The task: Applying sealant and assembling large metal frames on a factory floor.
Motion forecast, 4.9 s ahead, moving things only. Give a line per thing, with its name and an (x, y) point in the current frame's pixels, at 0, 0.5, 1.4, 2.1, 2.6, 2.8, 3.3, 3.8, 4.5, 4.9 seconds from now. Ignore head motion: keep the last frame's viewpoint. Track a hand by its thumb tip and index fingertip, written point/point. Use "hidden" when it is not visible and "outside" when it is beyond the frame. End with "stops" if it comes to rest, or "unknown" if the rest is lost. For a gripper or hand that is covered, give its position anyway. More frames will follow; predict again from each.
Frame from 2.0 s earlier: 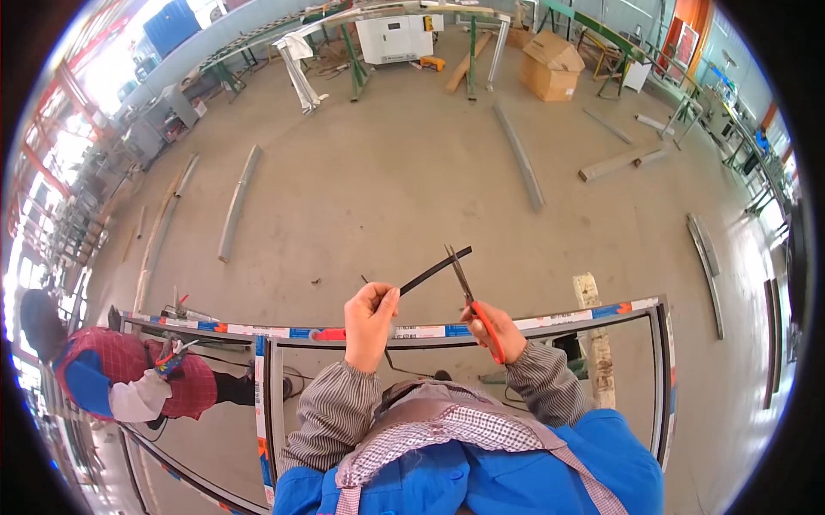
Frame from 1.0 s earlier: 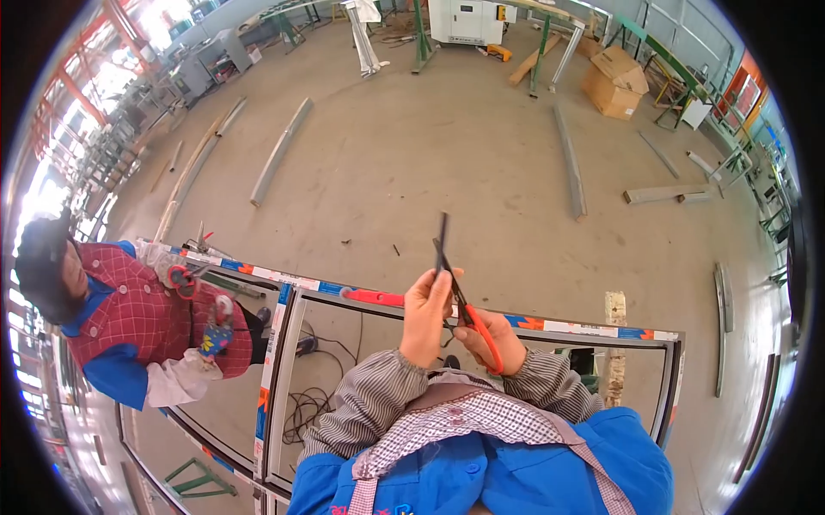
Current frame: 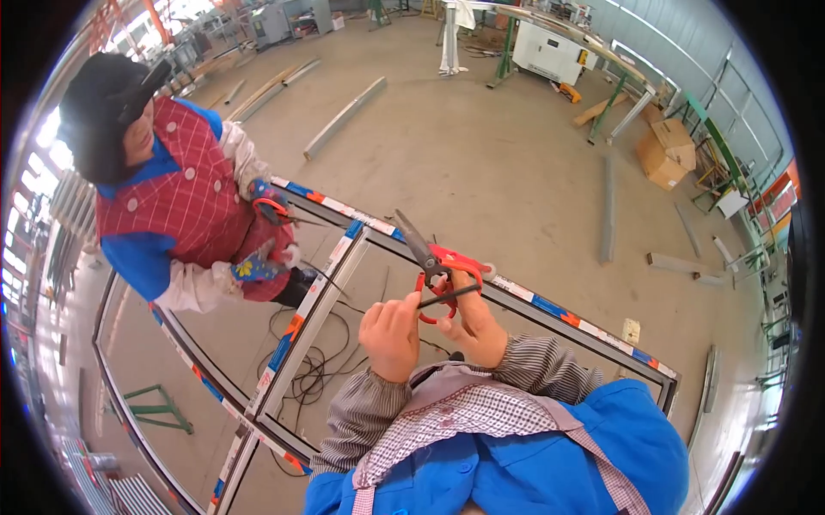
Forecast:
red-handled scissors: (429, 264) (363, 331) (410, 347) (396, 316) (326, 378) (300, 399) (246, 442) (246, 435) (255, 432) (266, 424)
black rubber seal strip: (445, 297) (390, 333) (350, 334) (407, 345) (365, 353) (397, 304) (308, 352) (296, 324) (305, 337) (309, 337)
left hand: (414, 308)/(415, 299) (368, 356)/(380, 364) (327, 353)/(337, 359) (385, 358)/(370, 338) (358, 362)/(366, 351) (372, 384)/(374, 378) (209, 418)/(213, 414) (204, 409)/(208, 405) (220, 409)/(223, 404) (234, 399)/(238, 394)
right hand: (439, 321)/(450, 262) (384, 367)/(379, 318) (408, 367)/(413, 361) (409, 321)/(399, 323) (346, 277)/(332, 290) (466, 90)/(466, 104) (382, 258)/(380, 260) (374, 256)/(374, 270) stops

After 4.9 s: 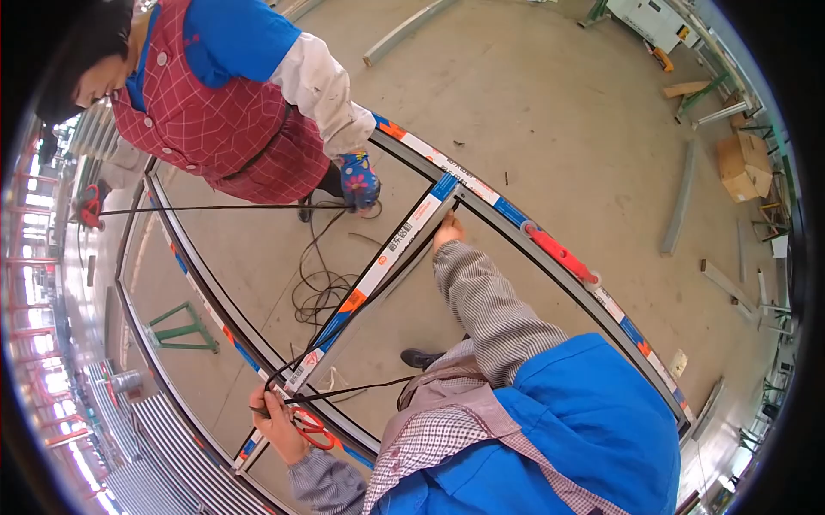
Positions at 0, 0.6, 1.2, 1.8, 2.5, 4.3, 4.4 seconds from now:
red-handled scissors: (304, 424) (294, 427) (298, 430) (309, 429) (336, 432) (352, 397) (354, 391)
black rubber seal strip: (361, 306) (357, 298) (359, 300) (362, 304) (358, 313) (377, 301) (378, 299)
left hand: (265, 393)/(270, 386) (244, 403)/(249, 398) (251, 401)/(256, 396) (265, 398)/(271, 394) (294, 395)/(302, 393) (316, 406)/(314, 403) (320, 403)/(318, 397)
right hand: (450, 210)/(439, 220) (445, 214)/(437, 223) (458, 202)/(445, 210) (450, 207)/(443, 218) (407, 284)/(405, 291) (342, 411)/(360, 406) (348, 408)/(366, 400)

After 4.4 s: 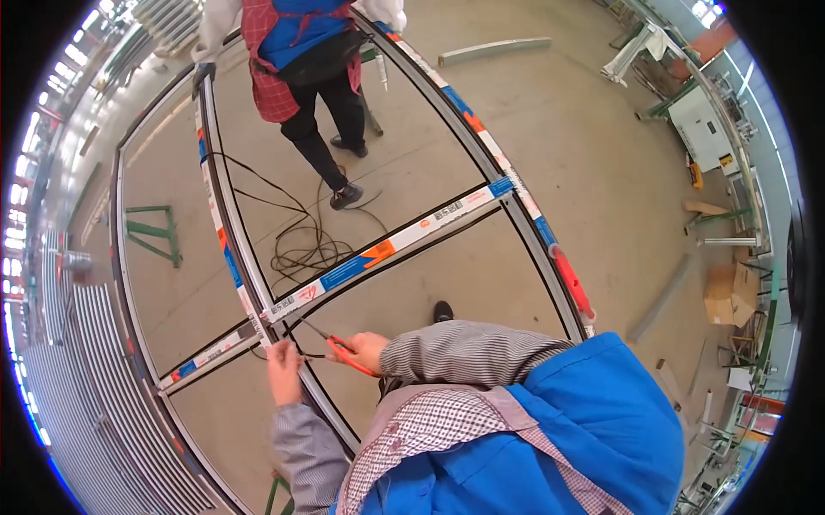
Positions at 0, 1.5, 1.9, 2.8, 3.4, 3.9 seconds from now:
red-handled scissors: (335, 344) (367, 319) (367, 331) (387, 338) hidden hidden
black rubber seal strip: (391, 265) (372, 268) stops
red-handled seal roller: hidden (482, 208) (425, 238) (307, 306) (328, 286) (299, 313)
left hand: (294, 345)/(292, 339) (320, 302)/(323, 300) (321, 316)/(320, 313) (337, 324)/(339, 319) (314, 301)/(322, 304) (327, 296)/(336, 297)
right hand: (327, 358)/(341, 358) (489, 203)/(496, 195) (439, 231)/(451, 219) (323, 294)/(326, 274) (347, 274)/(358, 251) (314, 299)/(319, 282)

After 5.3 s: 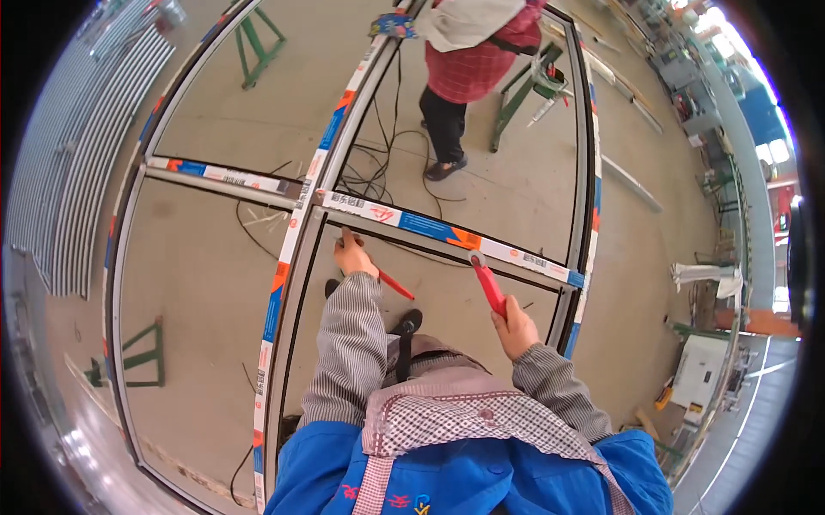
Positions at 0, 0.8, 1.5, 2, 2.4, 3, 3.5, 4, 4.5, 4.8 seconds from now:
red-handled scissors: (388, 279) (300, 419) (362, 483) (413, 490) (424, 484) stops
red-handled seal roller: (490, 286) (261, 390) (350, 491) (406, 489) (417, 485) (417, 490) (417, 490) (417, 490) hidden hidden
left hand: (346, 228)/(358, 238) (212, 363)/(227, 335) (349, 490)/(341, 479) (429, 462)/(426, 454) (439, 448)/(436, 442) (417, 417)/(418, 413) (439, 396)/(445, 397) (459, 387)/(458, 390) (460, 400)/(457, 405) (485, 410)/(483, 415)
right hand: (493, 313)/(501, 304) (315, 391)/(285, 370) (360, 469)/(354, 472) (412, 473)/(411, 470) (426, 476)/(426, 470) (378, 414)/(385, 402) (373, 364)/(381, 362) (392, 407)/(398, 407) (418, 385)/(420, 381) (440, 377)/(442, 372)

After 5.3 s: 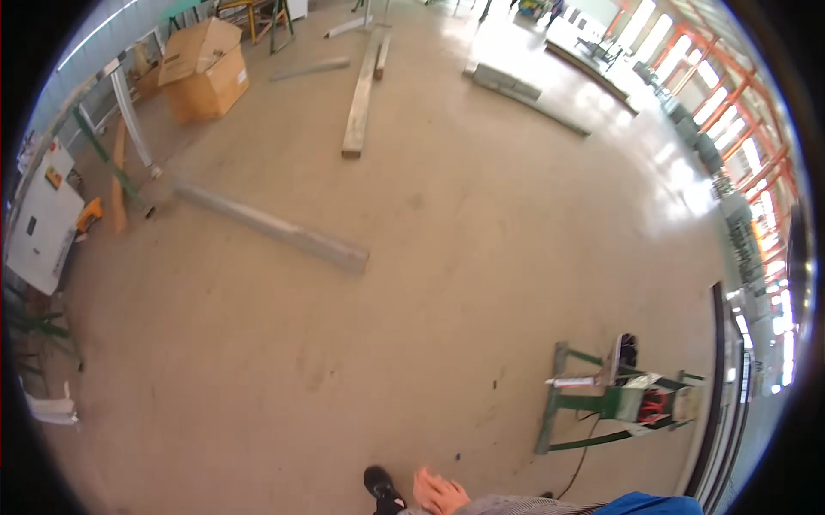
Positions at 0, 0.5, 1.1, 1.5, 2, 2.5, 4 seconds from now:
left hand: (446, 477)/(435, 469) (289, 422)/(281, 407) (336, 106)/(332, 103) (536, 91)/(531, 91) (628, 132)/(622, 132) (682, 182)/(679, 182) (752, 320)/(753, 320)
right hand: (428, 501)/(428, 483) (535, 470)/(541, 446) (638, 180)/(635, 178) (686, 175)/(691, 181) (724, 189)/(724, 192) (734, 234)/(734, 240) (761, 371)/(760, 372)

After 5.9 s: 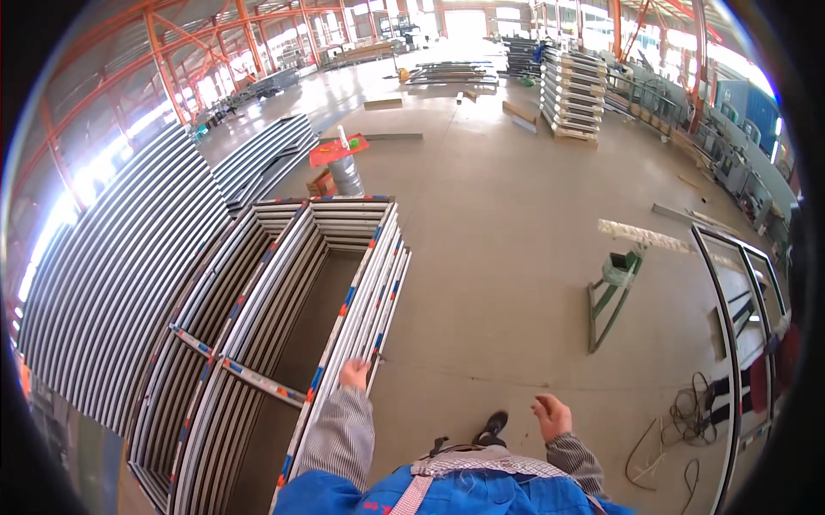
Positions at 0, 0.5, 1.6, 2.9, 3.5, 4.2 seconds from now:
small white glue bottle: hidden hidden (343, 116) (328, 134) (321, 131) (334, 120)
left hand: (346, 377)/(342, 373) (373, 371)/(366, 370) (367, 216)/(364, 216) (366, 155)/(365, 158) (400, 158)/(400, 161) (461, 166)/(461, 169)
right hand: (526, 405)/(526, 399) (508, 246)/(507, 243) (405, 133)/(406, 135) (337, 152)/(336, 152) (324, 143)/(321, 144) (345, 87)/(345, 92)

